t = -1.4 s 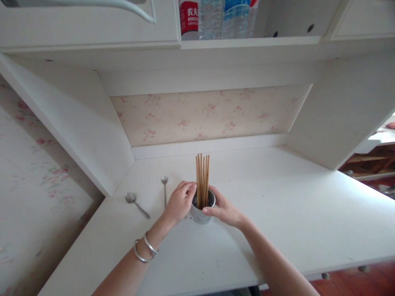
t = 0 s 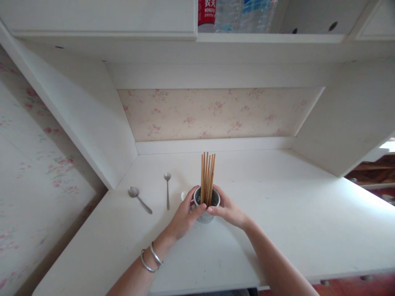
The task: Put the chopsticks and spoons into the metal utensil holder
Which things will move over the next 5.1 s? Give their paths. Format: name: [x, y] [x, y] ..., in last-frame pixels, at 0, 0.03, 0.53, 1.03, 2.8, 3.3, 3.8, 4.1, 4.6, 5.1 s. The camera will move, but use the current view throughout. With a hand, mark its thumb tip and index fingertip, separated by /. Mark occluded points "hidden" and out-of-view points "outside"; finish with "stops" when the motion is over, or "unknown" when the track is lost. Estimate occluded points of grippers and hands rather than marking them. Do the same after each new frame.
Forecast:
small long-handled metal spoon: [168, 189] [168, 189] [168, 189] [168, 189] [151, 181] [201, 156] [220, 182] [219, 186] stops
left hand: [205, 204]/[203, 187] [206, 204]/[203, 187] [207, 205]/[208, 189] [207, 205]/[207, 189] [204, 206]/[209, 192] [210, 206]/[209, 188] [211, 204]/[210, 188] [212, 205]/[211, 188] [168, 188]/[168, 190] [145, 194]/[141, 202]
right hand: [208, 210]/[205, 186] [208, 210]/[205, 186] [208, 210]/[204, 187] [208, 210]/[204, 187] [148, 180]/[151, 178] [203, 148]/[202, 158] [220, 182]/[219, 189] [217, 187]/[217, 189] [217, 188]/[213, 195] [216, 188]/[214, 195]

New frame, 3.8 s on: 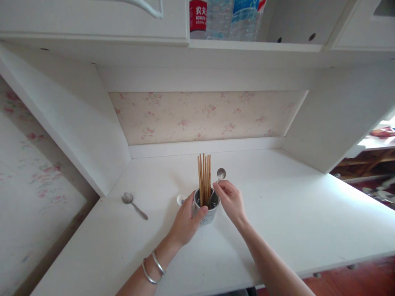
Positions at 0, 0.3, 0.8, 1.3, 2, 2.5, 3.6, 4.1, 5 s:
large metal spoon: [134, 206] [134, 206] [134, 206] [138, 203] [198, 171] [199, 182] [198, 186] [198, 186] [190, 189]
white ceramic spoon: [181, 201] [181, 201] [181, 201] [181, 201] [181, 201] [181, 201] [181, 201] [189, 193] [204, 180]
left hand: [208, 206]/[206, 191] [209, 207]/[207, 190] [164, 193]/[164, 194] [140, 200]/[136, 208] [202, 175]/[201, 173] [204, 184]/[199, 189] unknown
right hand: [216, 184]/[215, 190] [213, 189]/[213, 191] [213, 190]/[210, 197] [213, 190]/[210, 197] [212, 191]/[211, 198] [213, 191]/[212, 199] [195, 195]/[193, 192] unknown

